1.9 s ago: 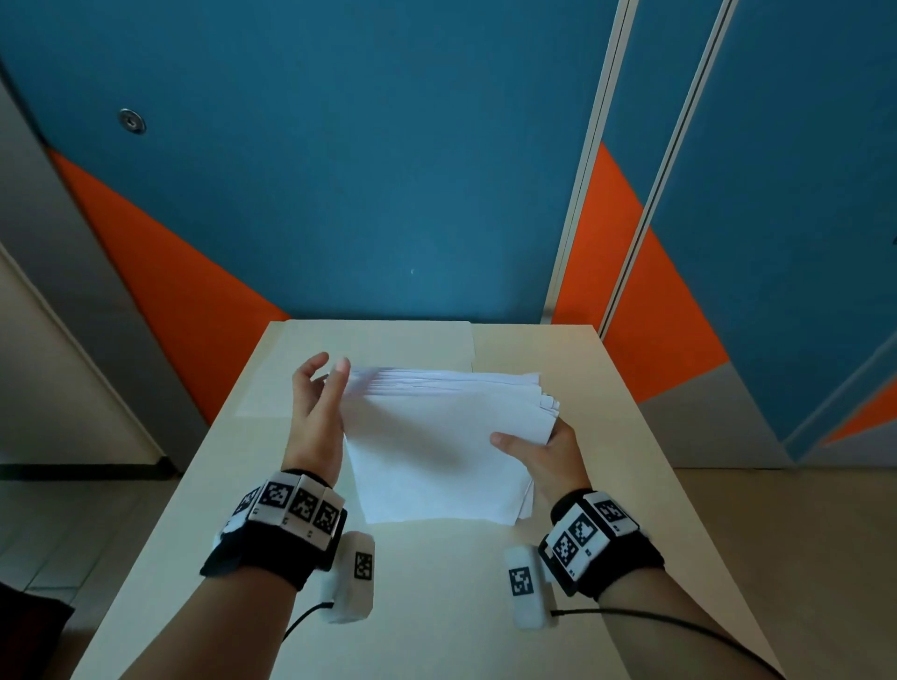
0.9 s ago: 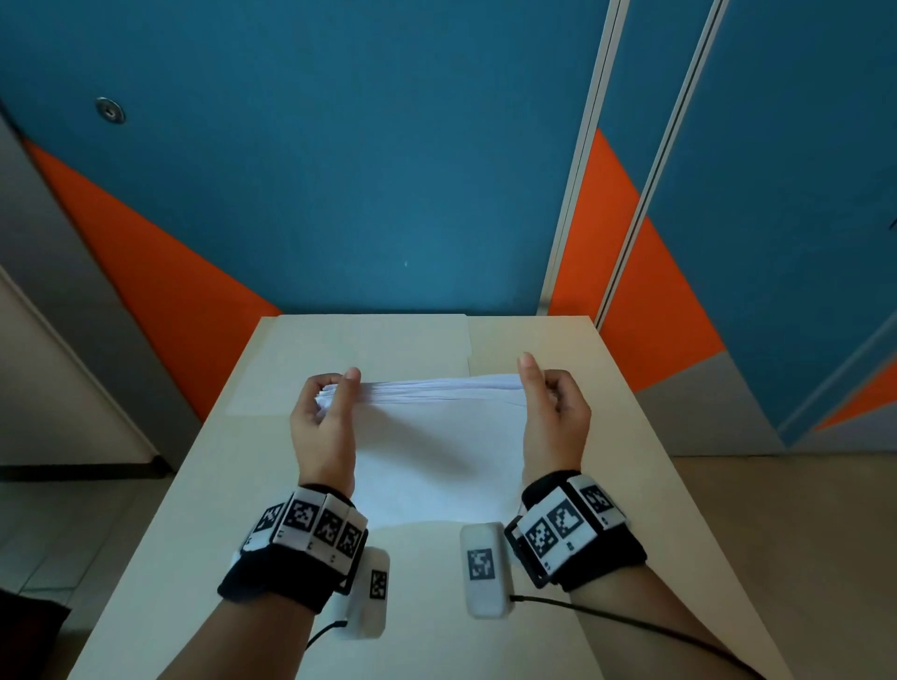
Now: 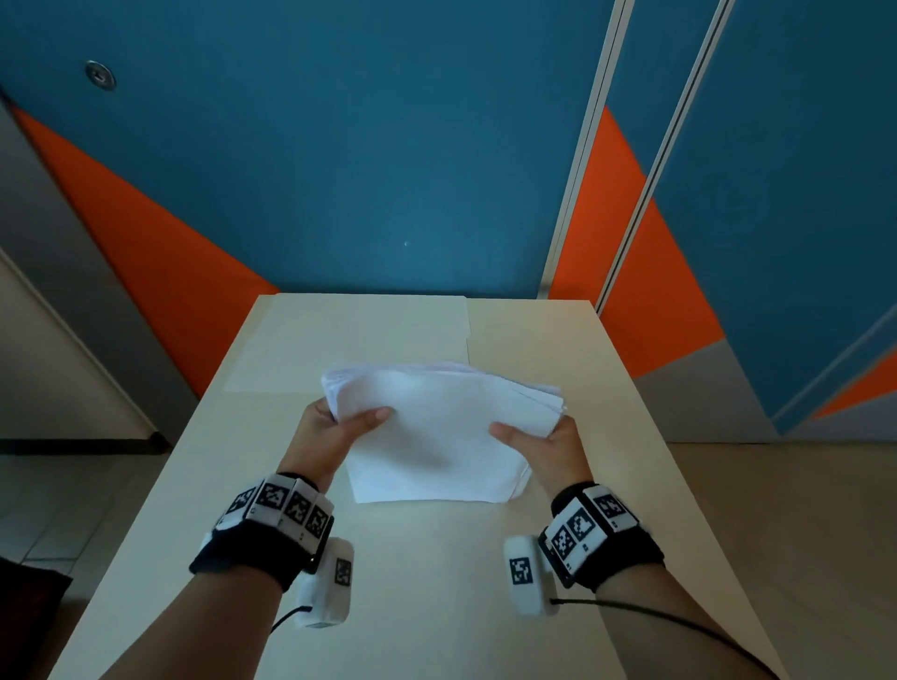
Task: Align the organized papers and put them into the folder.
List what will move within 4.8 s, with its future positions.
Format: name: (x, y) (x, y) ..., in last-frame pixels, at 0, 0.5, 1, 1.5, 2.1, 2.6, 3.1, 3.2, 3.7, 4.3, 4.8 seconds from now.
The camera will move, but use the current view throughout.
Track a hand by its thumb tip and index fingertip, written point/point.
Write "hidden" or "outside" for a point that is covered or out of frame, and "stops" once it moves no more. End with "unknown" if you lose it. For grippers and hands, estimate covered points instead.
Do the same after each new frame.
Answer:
stack of white papers: (439, 433) (440, 431) (392, 387) (417, 469) (417, 465) (416, 460) (420, 468) (417, 462) (422, 392) (416, 408) (426, 430)
left hand: (401, 415)/(387, 400) (398, 435)/(388, 414) (319, 396)/(341, 389) (310, 479)/(330, 429) (344, 460)/(343, 430) (304, 396)/(306, 393) (341, 439)/(344, 429) (332, 428)/(335, 422) (313, 423)/(317, 405) (357, 398)/(355, 385) (334, 354)/(353, 369)
right hand: (489, 429)/(502, 408) (488, 435)/(498, 422) (524, 433)/(516, 413) (498, 421)/(503, 408) (495, 460)/(503, 432) (514, 403)/(519, 406) (546, 381)/(551, 432) (541, 380)/(547, 421) (509, 409)/(502, 374) (473, 402)/(480, 390) (500, 362)/(504, 363)

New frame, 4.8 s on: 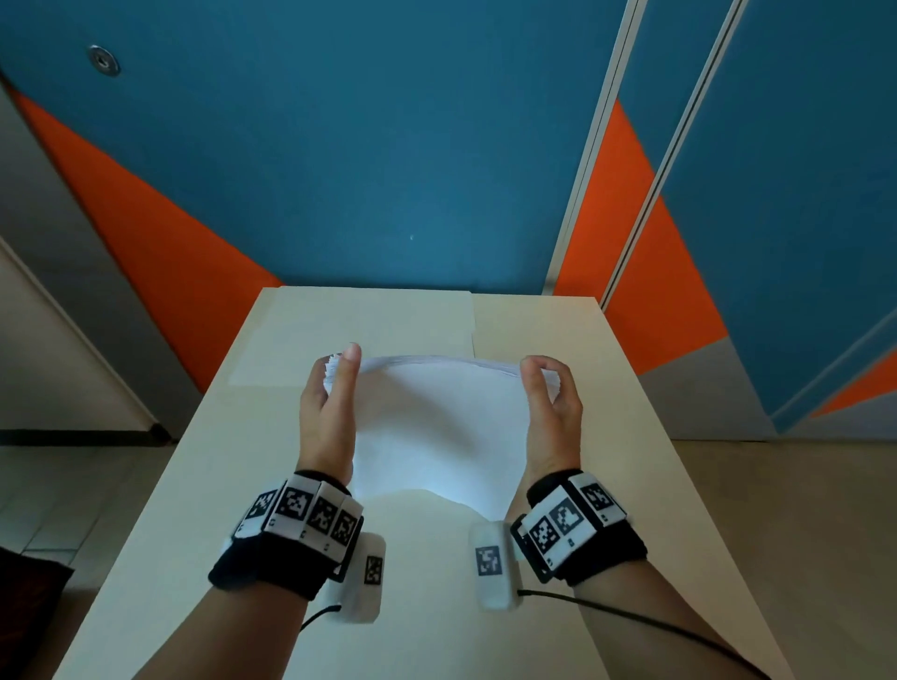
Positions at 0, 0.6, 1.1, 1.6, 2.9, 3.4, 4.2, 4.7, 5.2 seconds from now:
stack of white papers: (440, 426) (440, 423) (419, 408) (404, 399) (426, 357) (444, 380) (504, 473) (483, 482) (481, 491)
translucent white folder: hidden hidden hidden hidden (354, 356) (386, 382) (412, 490) (401, 493) (400, 494)
left hand: (349, 349)/(366, 363) (375, 406)/(381, 401) (373, 400)/(374, 389) (355, 400)/(358, 378) (297, 370)/(240, 381) (260, 423)/(250, 416) (230, 581)/(224, 558) (220, 576)/(212, 556) (213, 573)/(207, 548)
right hand: (516, 359)/(519, 359) (490, 426)/(492, 416) (462, 398)/(464, 396) (434, 416)/(444, 405) (461, 365)/(465, 367) (482, 406)/(488, 399) (561, 508)/(556, 488) (538, 514)/(534, 498) (545, 499)/(540, 494)

